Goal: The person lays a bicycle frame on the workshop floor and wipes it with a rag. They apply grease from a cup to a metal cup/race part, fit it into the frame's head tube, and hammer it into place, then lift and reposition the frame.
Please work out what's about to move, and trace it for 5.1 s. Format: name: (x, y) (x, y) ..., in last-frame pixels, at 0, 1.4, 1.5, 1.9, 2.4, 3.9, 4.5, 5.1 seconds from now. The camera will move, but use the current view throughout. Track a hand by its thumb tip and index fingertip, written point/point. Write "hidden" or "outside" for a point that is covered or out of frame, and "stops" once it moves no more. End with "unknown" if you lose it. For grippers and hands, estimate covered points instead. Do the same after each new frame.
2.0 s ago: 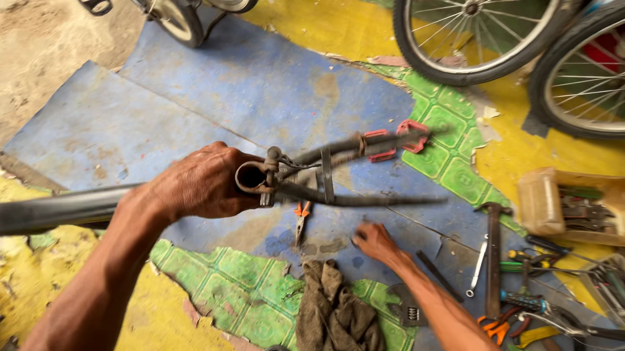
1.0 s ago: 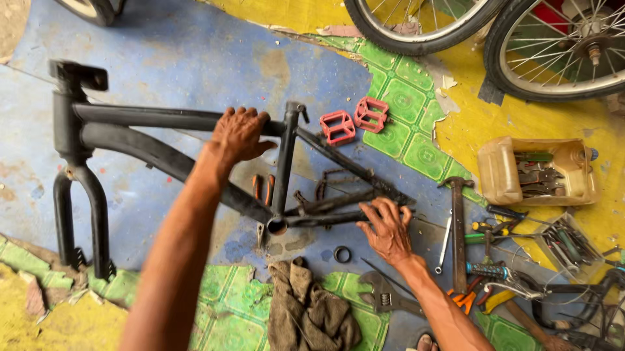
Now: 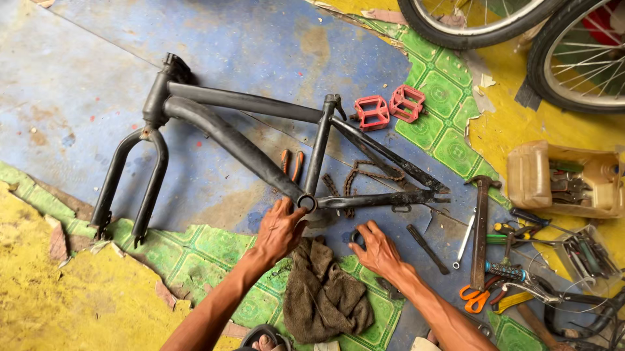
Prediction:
brown rag: (322, 292) (308, 277) (307, 280) (309, 276) (309, 282) (325, 253) (331, 256) (333, 254)
black metal bearing cup ring: (357, 238) hidden hidden (284, 258) (270, 255) (258, 267) stops
left hand: (304, 222)/(308, 208) (290, 252)/(296, 245) (291, 253)/(295, 251) (290, 264)/(289, 253) (292, 265)/(291, 254) (283, 209)/(279, 175) (271, 209)/(283, 178) (276, 211)/(284, 177)
right hand: (349, 242)/(357, 225) (292, 263)/(286, 249) (290, 261)/(287, 248) (310, 238)/(298, 236) (297, 245)/(285, 248) (303, 201)/(304, 206) (337, 202)/(339, 200) (327, 209)/(317, 198)

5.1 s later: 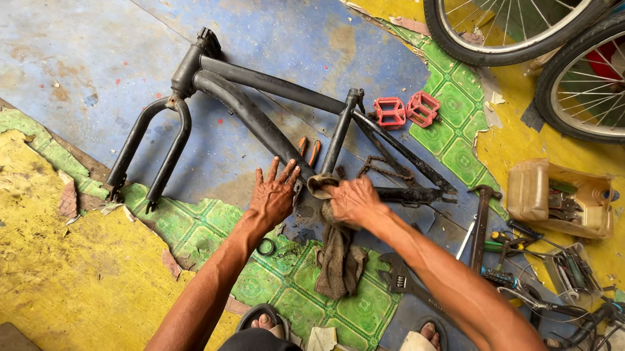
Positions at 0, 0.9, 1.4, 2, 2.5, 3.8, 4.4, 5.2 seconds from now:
brown rag: (337, 244) (345, 244) (335, 238) (336, 242) (338, 238) (343, 257) stops
thin dark metal file: (410, 266) (410, 266) (410, 266) hidden hidden (407, 262) (395, 241) hidden
left hand: (289, 194)/(300, 163) (323, 199)/(324, 199) (306, 191)/(310, 162) (304, 192)/(311, 164) (295, 197)/(309, 165) (314, 182)/(326, 177) (323, 204)/(322, 197) (317, 198)/(313, 158)
right hand: (338, 199)/(328, 188) (360, 211)/(353, 222) (320, 181)/(314, 188) (325, 203)/(316, 194) (345, 192)/(326, 182) (404, 257)/(406, 254) (397, 250)/(398, 244) (350, 189)/(349, 187)

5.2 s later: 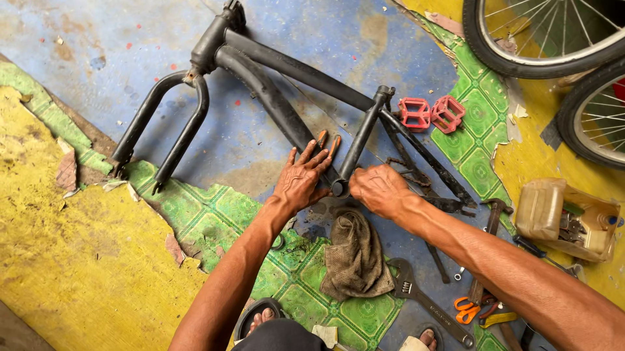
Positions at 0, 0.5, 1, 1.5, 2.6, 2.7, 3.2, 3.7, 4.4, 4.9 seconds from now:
left hand: (334, 196)/(334, 153) (334, 193)/(335, 150) (332, 195)/(334, 151) (332, 195)/(335, 152) (342, 178)/(339, 177) (338, 171)/(342, 175) (335, 166)/(331, 166) (307, 226)/(303, 208) (170, 307)/(152, 296) outside
right hand: (367, 190)/(365, 187) (365, 172)/(369, 174) (358, 186)/(358, 191) (360, 192)/(360, 192) (361, 248)/(362, 227) (344, 257)/(344, 236) (339, 248)/(340, 231) (323, 198)/(335, 185) (335, 193)/(341, 185) (347, 194)/(349, 184)

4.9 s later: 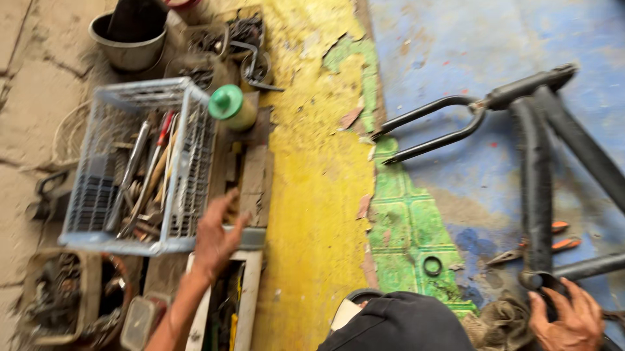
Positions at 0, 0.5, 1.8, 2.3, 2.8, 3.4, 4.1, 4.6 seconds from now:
left hand: (246, 216)/(235, 192) (244, 271)/(235, 249) unknown
right hand: (535, 295)/(547, 289) (530, 294)/(548, 279) outside outside outside outside outside outside/(567, 298)

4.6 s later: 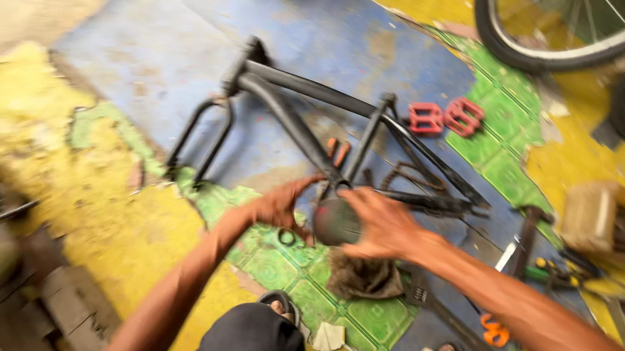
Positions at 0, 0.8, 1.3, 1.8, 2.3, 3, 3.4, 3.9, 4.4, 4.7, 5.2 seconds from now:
black metal bearing cup ring: (287, 236) (287, 236) hidden hidden hidden (284, 238) (299, 252) (277, 236) stops
round grease cup: (337, 222) (256, 233) (266, 239) (271, 245) (261, 228) (254, 216) stops
dark green round lid: (335, 221) (306, 280) stops
flat metal grease applicator stick: hidden hidden hidden (292, 237) (296, 232) (301, 221) (371, 192) (308, 219) (293, 231) (290, 232) (295, 227)
left hand: (314, 242)/(327, 177) (272, 256)/(245, 207) (277, 259)/(257, 212) (283, 270)/(258, 219) (277, 252)/(245, 200) (288, 247)/(289, 234) (295, 253)/(299, 248) (270, 245)/(277, 239) (269, 243)/(271, 235) stops
right hand: (347, 254)/(345, 191) (295, 238)/(297, 216) (267, 230)/(272, 229) (301, 236)/(302, 232) (313, 225)/(311, 225) (321, 220)/(317, 215) (388, 192)/(385, 190) (330, 216)/(326, 214) (317, 232)/(312, 228) (313, 234)/(308, 230) (318, 228)/(314, 224)

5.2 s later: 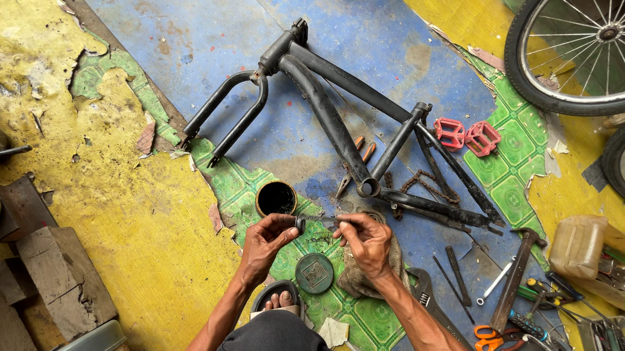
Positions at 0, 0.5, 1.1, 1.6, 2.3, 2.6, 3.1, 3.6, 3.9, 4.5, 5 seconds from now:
black metal bearing cup ring: (299, 225) (248, 217) (253, 213) (252, 216) (249, 220) stops
flat metal grease applicator stick: (322, 218) (286, 196) (286, 197) (392, 189) (387, 190) (383, 191) (372, 181) (386, 179) (381, 180) (387, 181) (383, 189)
left hand: (295, 233)/(295, 223) (245, 223)/(244, 217) (249, 221)/(247, 215) (248, 224)/(245, 216) (245, 227)/(241, 219) stops
right hand: (346, 223)/(342, 217) (292, 197)/(293, 191) (299, 197)/(297, 193) (409, 185)/(407, 184) (402, 187)/(401, 185) (395, 188)/(394, 186) (382, 177)/(381, 177) (398, 168)/(398, 168) (398, 180)/(396, 176) (405, 177)/(404, 175) (392, 192)/(388, 188)

